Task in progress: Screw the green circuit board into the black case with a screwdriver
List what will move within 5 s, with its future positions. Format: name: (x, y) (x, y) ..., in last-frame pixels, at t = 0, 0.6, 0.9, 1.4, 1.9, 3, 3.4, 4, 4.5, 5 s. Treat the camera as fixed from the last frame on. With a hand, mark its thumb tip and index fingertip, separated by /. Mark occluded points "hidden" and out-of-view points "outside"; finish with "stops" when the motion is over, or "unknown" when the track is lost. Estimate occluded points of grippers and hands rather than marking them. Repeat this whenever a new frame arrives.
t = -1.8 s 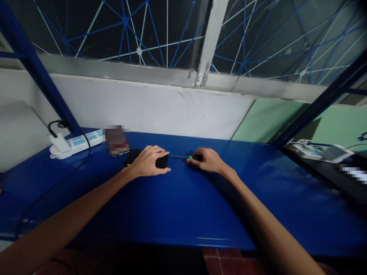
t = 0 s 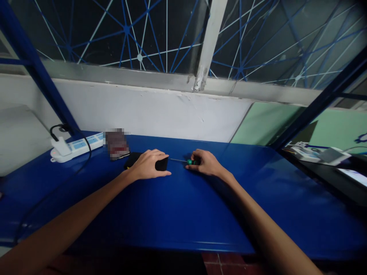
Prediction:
right hand: (187, 167)/(193, 163) (187, 160)/(191, 166) (186, 159)/(191, 165) (186, 159)/(191, 165) (187, 159)/(191, 165) (186, 164)/(193, 166) stops

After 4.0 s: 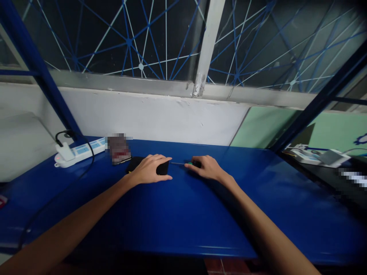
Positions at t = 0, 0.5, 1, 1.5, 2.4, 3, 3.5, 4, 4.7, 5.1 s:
green-handled screwdriver: (188, 164) (189, 165) (189, 163) (191, 163) (196, 160) (188, 172) stops
right hand: (186, 165)/(192, 168) (187, 169)/(195, 166) (187, 166)/(194, 167) (188, 168)/(196, 165) (193, 164)/(201, 163) (185, 171)/(200, 176) (184, 171)/(200, 176) (185, 171)/(200, 176) (188, 176)/(195, 178) (184, 179)/(193, 181)

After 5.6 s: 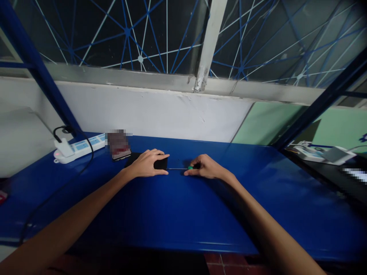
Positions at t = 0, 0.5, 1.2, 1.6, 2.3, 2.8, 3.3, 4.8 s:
left hand: (169, 173)/(171, 155) (169, 173)/(171, 155) (169, 173)/(171, 155) (169, 173)/(170, 155) (169, 173)/(170, 155) (169, 173)/(171, 155) (169, 173)/(171, 155) (169, 172)/(171, 171)
right hand: (184, 173)/(196, 175) (183, 172)/(194, 173) (186, 174)/(192, 169) (187, 173)/(197, 172) (187, 174)/(196, 171) (187, 168)/(195, 173) (188, 176)/(196, 168) (188, 176)/(195, 168)

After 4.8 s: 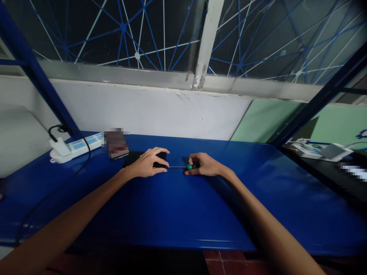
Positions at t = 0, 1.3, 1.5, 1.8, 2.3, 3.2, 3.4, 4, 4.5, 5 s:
green-handled screwdriver: (189, 167) (197, 156) (197, 157) (197, 156) (197, 157) (193, 157) (193, 157) (190, 162) stops
black case with yellow edge: (147, 160) (145, 162) (145, 163) (144, 166) (144, 169) (154, 168) (151, 165) stops
left hand: (167, 170)/(169, 170) (158, 170)/(165, 154) (159, 168)/(162, 152) (150, 153)/(158, 147) (137, 165)/(156, 154) (165, 190)/(173, 166) (166, 184)/(170, 162) (166, 182)/(168, 161) stops
right hand: (186, 174)/(193, 167) (193, 161)/(202, 158) (193, 162)/(202, 158) (193, 161)/(202, 158) (193, 161)/(202, 158) (191, 157)/(201, 162) (190, 156)/(203, 164) (188, 160)/(198, 169) (188, 161)/(197, 169) (186, 162)/(194, 167)

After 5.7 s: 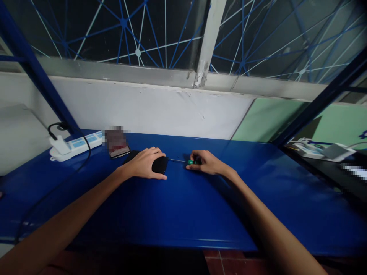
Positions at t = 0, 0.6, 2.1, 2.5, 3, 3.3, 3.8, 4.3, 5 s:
left hand: (167, 179)/(167, 159) (167, 179)/(169, 158) (168, 180)/(171, 158) (167, 181)/(171, 158) (168, 181)/(172, 159) (169, 180)/(172, 159) (173, 181)/(177, 156) stops

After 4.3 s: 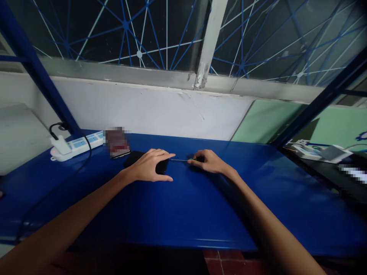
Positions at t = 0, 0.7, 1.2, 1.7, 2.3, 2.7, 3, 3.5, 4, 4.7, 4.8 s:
green-handled screwdriver: (190, 161) (192, 161) (193, 159) (199, 153) (189, 167) stops
left hand: (173, 181)/(177, 155) (173, 178)/(177, 154) (174, 178)/(176, 160) (174, 180)/(178, 154) (163, 173)/(167, 155) (163, 173)/(167, 155) (163, 173)/(167, 155) (164, 173)/(167, 155) (164, 173)/(167, 155) (165, 161)/(166, 149) (159, 148)/(161, 142)
right hand: (188, 161)/(195, 166) (189, 166)/(198, 161) (189, 165)/(199, 160) (195, 158)/(206, 155) (186, 173)/(197, 175) (184, 171)/(194, 175) (184, 172)/(194, 175) (184, 172)/(195, 174) (185, 171)/(192, 176) (184, 176)/(191, 170) (183, 173)/(190, 171)

